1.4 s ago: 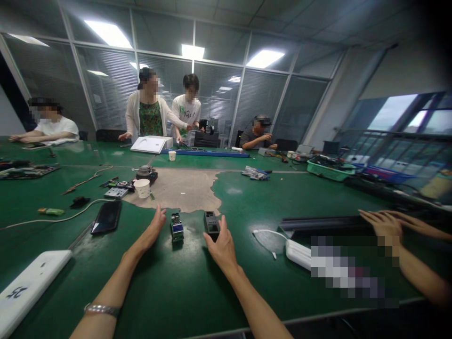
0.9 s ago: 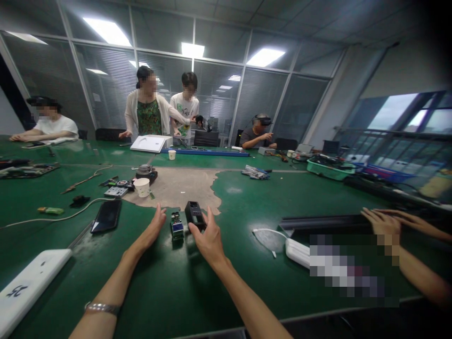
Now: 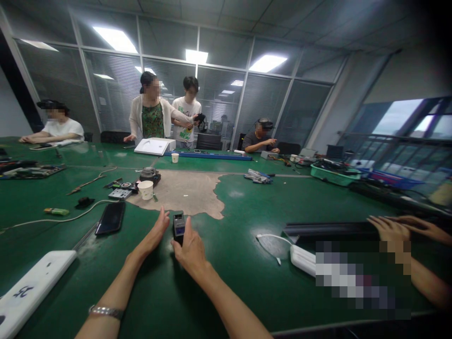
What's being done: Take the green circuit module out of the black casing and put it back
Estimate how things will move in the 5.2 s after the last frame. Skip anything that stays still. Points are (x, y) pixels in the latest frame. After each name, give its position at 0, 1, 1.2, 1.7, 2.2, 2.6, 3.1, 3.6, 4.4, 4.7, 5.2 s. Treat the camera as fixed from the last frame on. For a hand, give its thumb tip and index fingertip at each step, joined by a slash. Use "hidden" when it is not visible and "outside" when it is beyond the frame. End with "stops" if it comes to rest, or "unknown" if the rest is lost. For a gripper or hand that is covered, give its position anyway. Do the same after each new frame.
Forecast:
black plastic casing: (179, 229) (203, 213) (213, 221) (214, 227) (199, 219) (182, 222) (180, 228) (179, 229) (200, 213) (209, 225) (209, 227)
right hand: (176, 240)/(189, 216) (201, 221)/(217, 204) (212, 230)/(226, 212) (212, 237)/(227, 218) (198, 229)/(214, 208) (179, 230)/(196, 208) (177, 237)/(195, 215) (175, 242)/(192, 219) (197, 222)/(213, 205) (207, 233)/(221, 214) (207, 239)/(222, 219)

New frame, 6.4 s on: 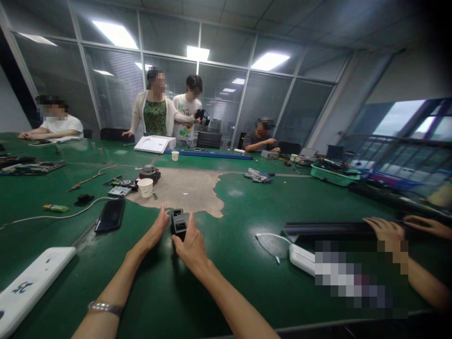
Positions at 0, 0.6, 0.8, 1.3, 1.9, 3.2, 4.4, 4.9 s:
black plastic casing: (179, 223) (179, 228) (179, 228) (193, 212) (211, 224) (181, 222) (198, 214) (210, 226)
left hand: (169, 213)/(164, 205) (169, 214)/(163, 204) (169, 214)/(163, 205) (169, 213)/(163, 205) (179, 244)/(170, 207) (166, 213)/(158, 204) (166, 213)/(159, 204) unknown
right hand: (176, 237)/(193, 213) (175, 242)/(190, 217) (176, 241)/(191, 217) (192, 222)/(207, 203) (208, 235)/(226, 217) (178, 233)/(195, 210) (194, 223)/(213, 204) (206, 237)/(223, 217)

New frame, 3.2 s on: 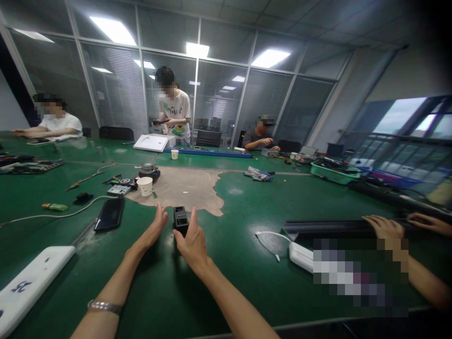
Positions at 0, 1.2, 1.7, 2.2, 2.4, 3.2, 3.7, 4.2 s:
black plastic casing: (181, 220) (198, 212) (210, 224) (207, 222) (195, 218) (182, 221) (182, 226) (181, 226)
right hand: (178, 232)/(195, 208) (194, 222)/(213, 203) (206, 235)/(223, 215) (206, 230)/(220, 211) (194, 228)/(209, 207) (179, 233)/(194, 209) (178, 240)/(195, 215) (179, 238)/(192, 214)

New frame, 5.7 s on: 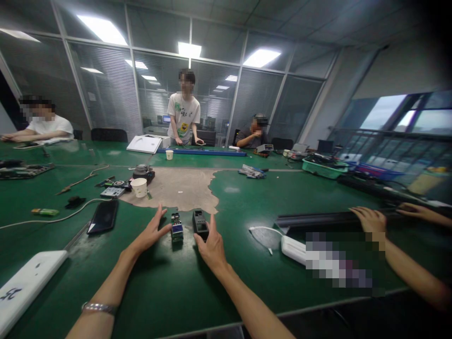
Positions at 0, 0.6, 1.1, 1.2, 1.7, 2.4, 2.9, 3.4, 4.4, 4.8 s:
black plastic casing: (200, 223) (179, 218) (177, 226) (177, 226) (177, 225) (198, 222) (198, 222) (180, 219) (178, 225) (178, 219)
right hand: (198, 234)/(212, 212) (176, 228)/(191, 205) (175, 240)/(191, 214) (176, 240)/(192, 214) (175, 236)/(188, 211) (197, 232)/(212, 211) (196, 233)/(209, 212) (179, 231)/(195, 207) (174, 236)/(190, 211) (177, 228)/(193, 206)

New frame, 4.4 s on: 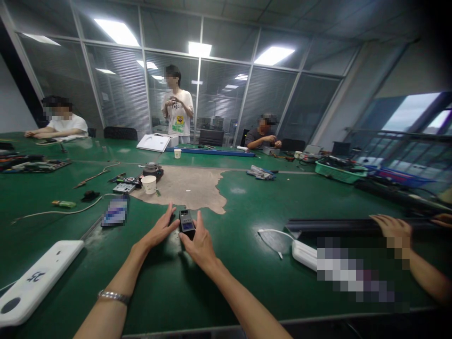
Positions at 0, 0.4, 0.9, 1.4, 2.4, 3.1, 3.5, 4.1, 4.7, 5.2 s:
black plastic casing: (187, 223) (188, 217) (205, 220) (206, 221) (186, 221) (187, 224) (188, 218) (216, 219) (205, 214) (190, 213)
left hand: (179, 219)/(172, 202) (179, 220)/(171, 203) (179, 219)/(172, 203) (184, 242)/(177, 205) (179, 218)/(171, 202) (178, 217)/(172, 202) (178, 217)/(172, 202) (184, 241)/(177, 204) (185, 236)/(178, 205) (180, 220)/(171, 202)
right hand: (183, 234)/(199, 210) (186, 225)/(202, 205) (203, 228)/(217, 210) (203, 232)/(218, 213) (183, 230)/(199, 208) (182, 235)/(198, 212) (184, 228)/(200, 207) (214, 226)/(228, 211) (205, 224)/(220, 205) (186, 223)/(203, 203)

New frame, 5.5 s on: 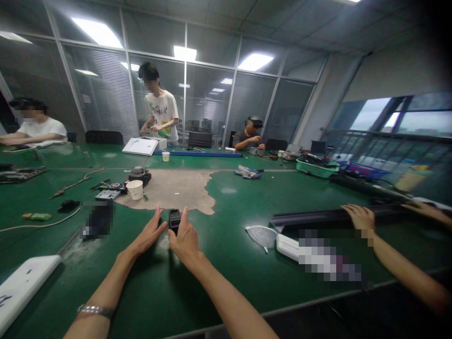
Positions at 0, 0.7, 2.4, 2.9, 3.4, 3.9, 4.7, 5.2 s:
black plastic casing: (174, 220) (175, 221) (192, 215) (179, 218) (176, 222) stops
green circuit module: hidden hidden (176, 230) (176, 230) (177, 227) (177, 223) (177, 220) (177, 218)
left hand: (165, 222)/(157, 206) (164, 221)/(157, 206) (165, 210)/(159, 205) unknown
right hand: (172, 232)/(187, 208) (172, 231)/(186, 209) (193, 225)/(207, 206) (178, 224)/(192, 204) (175, 228)/(189, 205) (181, 235)/(187, 211) (173, 231)/(188, 210) (169, 234)/(184, 210)

